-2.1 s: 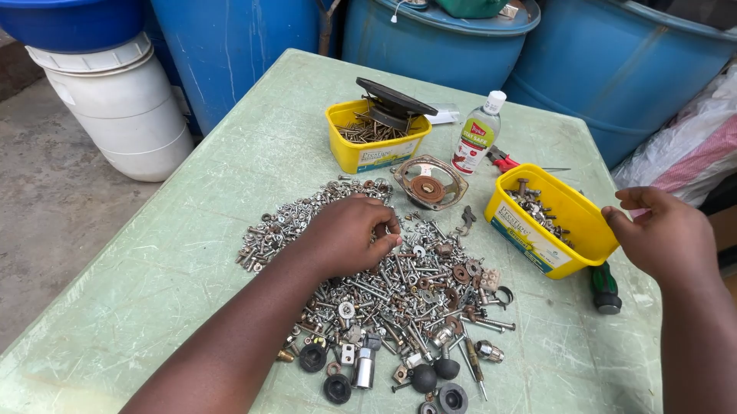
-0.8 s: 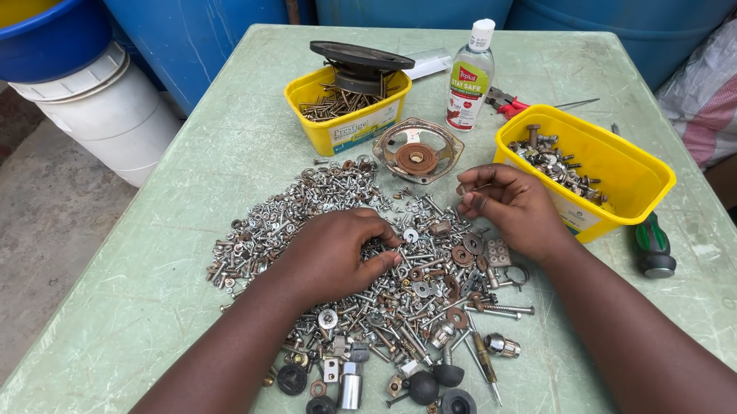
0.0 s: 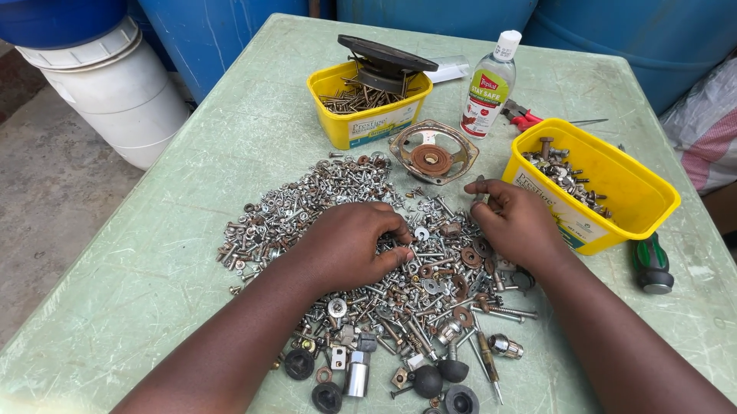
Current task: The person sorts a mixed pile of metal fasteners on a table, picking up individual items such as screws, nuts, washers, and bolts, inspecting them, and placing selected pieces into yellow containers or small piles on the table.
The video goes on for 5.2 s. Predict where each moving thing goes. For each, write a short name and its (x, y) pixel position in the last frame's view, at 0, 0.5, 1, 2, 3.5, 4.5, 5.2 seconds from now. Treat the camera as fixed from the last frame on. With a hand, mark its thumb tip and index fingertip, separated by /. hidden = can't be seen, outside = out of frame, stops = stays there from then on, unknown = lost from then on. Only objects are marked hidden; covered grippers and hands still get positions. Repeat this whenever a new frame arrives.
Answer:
short steel bolt: (481, 199) (499, 204) (522, 194) hidden hidden hidden hidden
large dull grey washer: (483, 246) (483, 246) (483, 246) (483, 246) (504, 255) (455, 250) (469, 256)
large rusty brown washer: (471, 258) (471, 258) (471, 258) (471, 258) (471, 258) (482, 256) (471, 278)
left hand: (405, 246)/(405, 242) (405, 245)/(405, 241) (408, 249)/(406, 242) (417, 259)/(410, 246) (422, 255)/(412, 248) (448, 249)/(448, 250) (468, 262)/(468, 262)
right hand: (481, 206)/(467, 190) (473, 200)/(472, 196) (486, 174)/(487, 177) (514, 254)/(502, 230) (510, 250)/(505, 241) (494, 266)/(478, 247) (488, 269)/(481, 251)

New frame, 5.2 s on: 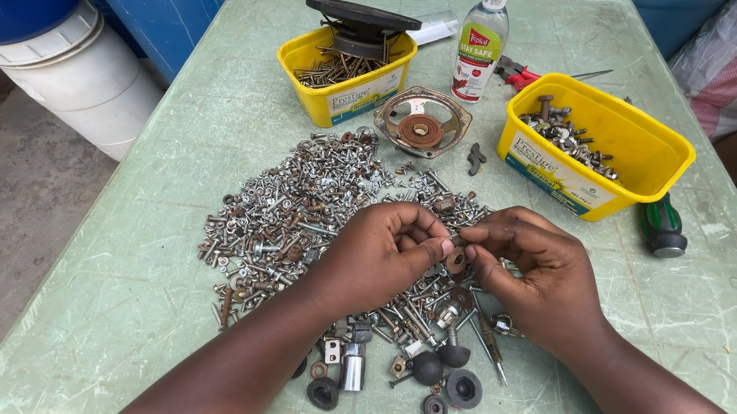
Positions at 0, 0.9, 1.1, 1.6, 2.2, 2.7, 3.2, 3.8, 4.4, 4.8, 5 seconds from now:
large rusty brown washer: (456, 261) (425, 220) (430, 227) (427, 230) (428, 238) (432, 238) (435, 238) (455, 244) hidden hidden hidden
rusty ring washer: hidden (463, 295) (465, 295) (462, 285) (465, 281) (466, 278) (469, 281) (460, 250) (432, 223) (446, 233) hidden
grey steel washer: hidden hidden hidden hidden hidden hidden hidden hidden (469, 256) (465, 242) (456, 243)
left hand: (448, 248)/(447, 247) (424, 224)/(430, 211) (431, 231)/(437, 215) (427, 233)/(435, 216) (427, 240)/(439, 226) (429, 241)/(442, 225) (432, 244)/(443, 224) (457, 263)/(461, 235) (431, 228)/(436, 203) (441, 239)/(441, 214) (453, 250)/(449, 222)
right hand: (470, 253)/(462, 234) (461, 314)/(450, 264) (460, 323)/(447, 264) (459, 282)/(449, 266) (459, 286)/(453, 287) (462, 291)/(453, 273) (465, 303)/(461, 274) (463, 265)/(473, 228) (482, 262)/(459, 241) (475, 244)/(469, 234) (465, 252)/(466, 222)

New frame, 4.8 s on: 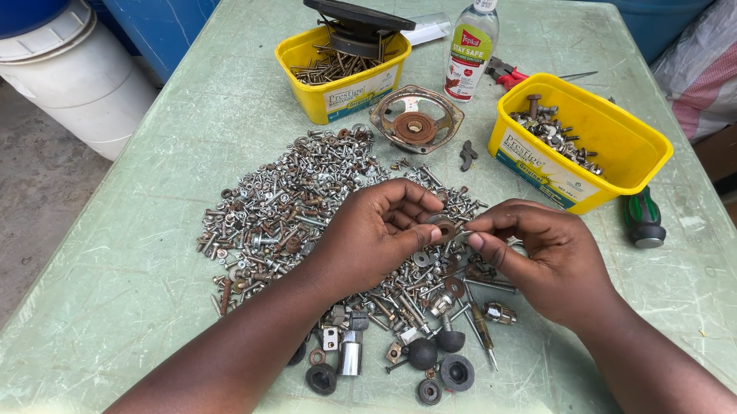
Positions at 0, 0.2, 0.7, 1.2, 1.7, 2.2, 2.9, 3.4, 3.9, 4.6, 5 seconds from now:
grey steel washer: (463, 238) (454, 239) (428, 218) (427, 220) (426, 217) (426, 219) (429, 221) (427, 220) (428, 220) (430, 219) (451, 243)
flat rusty washer: (454, 287) (454, 287) (454, 287) (454, 287) (454, 287) (454, 287) (454, 287) (454, 287) (454, 287) (453, 270) (452, 260)
left hand: (440, 235)/(439, 211) (451, 246)/(447, 218) (429, 221)/(423, 200) (426, 223)/(423, 198) (424, 219)/(424, 195) (425, 222)/(426, 197) (428, 225)/(430, 202) (427, 222)/(429, 199) (426, 222)/(429, 200) (428, 223)/(430, 199) (446, 252)/(453, 221)
right hand: (472, 240)/(467, 231) (462, 249)/(464, 219) (431, 273)/(423, 250) (440, 250)/(441, 246) (503, 226)/(488, 218) (479, 242)/(468, 229) (487, 232)/(480, 223) (471, 242)/(466, 233) (451, 295)/(452, 282) (451, 294)/(456, 288) (459, 266)/(470, 257)

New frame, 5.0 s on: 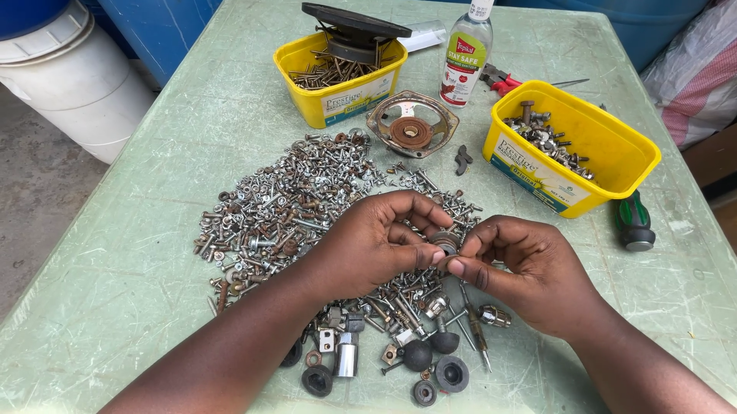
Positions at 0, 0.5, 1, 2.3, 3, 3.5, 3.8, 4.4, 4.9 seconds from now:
flat rusty washer: (447, 263) (455, 246) (413, 202) hidden hidden hidden hidden hidden hidden
left hand: (440, 255)/(447, 225) (445, 265)/(449, 232) (411, 209)/(416, 186) (439, 240)/(445, 200) (404, 233)/(397, 226) (406, 250)/(409, 243) (405, 244)/(407, 237) (404, 245)/(406, 237) (407, 237)/(412, 231)
right hand: (453, 269)/(464, 261) (463, 255)/(471, 248) (436, 253)/(429, 229) (621, 285)/(621, 283) (544, 239)/(560, 240) (505, 239)/(500, 233) (505, 234)/(500, 226) (445, 275)/(446, 259) (516, 269)/(512, 266)

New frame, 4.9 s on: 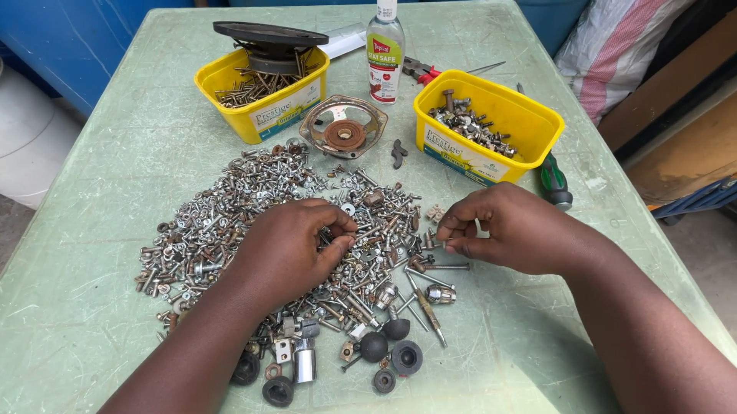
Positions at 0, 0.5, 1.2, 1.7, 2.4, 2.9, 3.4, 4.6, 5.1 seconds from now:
left hand: (343, 235)/(349, 229) (351, 240)/(353, 231) (329, 221)/(333, 214) (337, 245)/(342, 239) (341, 259)/(334, 243) (344, 224)/(357, 211) (330, 227)/(331, 227) (262, 237)/(255, 241) (219, 201)/(248, 198)
right hand: (449, 246)/(446, 245) (552, 253)/(540, 254) (404, 242)/(408, 234) (419, 225)/(418, 218) (416, 225)/(414, 218) (416, 226)/(413, 219) (414, 226)/(414, 219) (405, 237)/(397, 224) (406, 238)/(398, 224)

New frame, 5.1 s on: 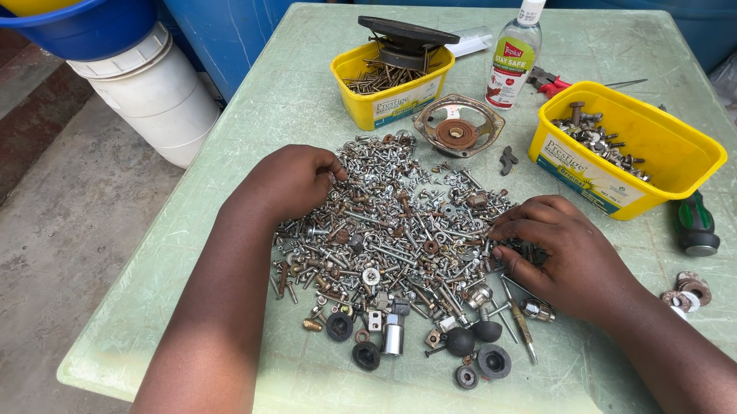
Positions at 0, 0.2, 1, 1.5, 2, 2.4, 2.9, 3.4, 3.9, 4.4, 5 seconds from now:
thin silver screw: hidden hidden hidden hidden hidden hidden hidden hidden hidden (476, 206) (489, 229)
left hand: (323, 180)/(346, 183) (348, 200)/(360, 194) (342, 219)/(347, 210) (358, 188)/(358, 186) (363, 208)/(366, 199) (356, 147)/(358, 160) (383, 158)/(364, 175) (369, 193)/(365, 200) (359, 199)/(359, 202) (476, 223)/(457, 219) (477, 223)/(477, 234)
right hand: (496, 253)/(489, 237) (497, 253)/(489, 238) (496, 256)/(487, 238) (495, 254)/(488, 239) (495, 255)/(488, 240) (494, 255)/(485, 239) (493, 237)/(487, 222) (415, 134)/(392, 133) (402, 138)/(397, 142) (480, 210)/(479, 189) (499, 240)/(489, 225)

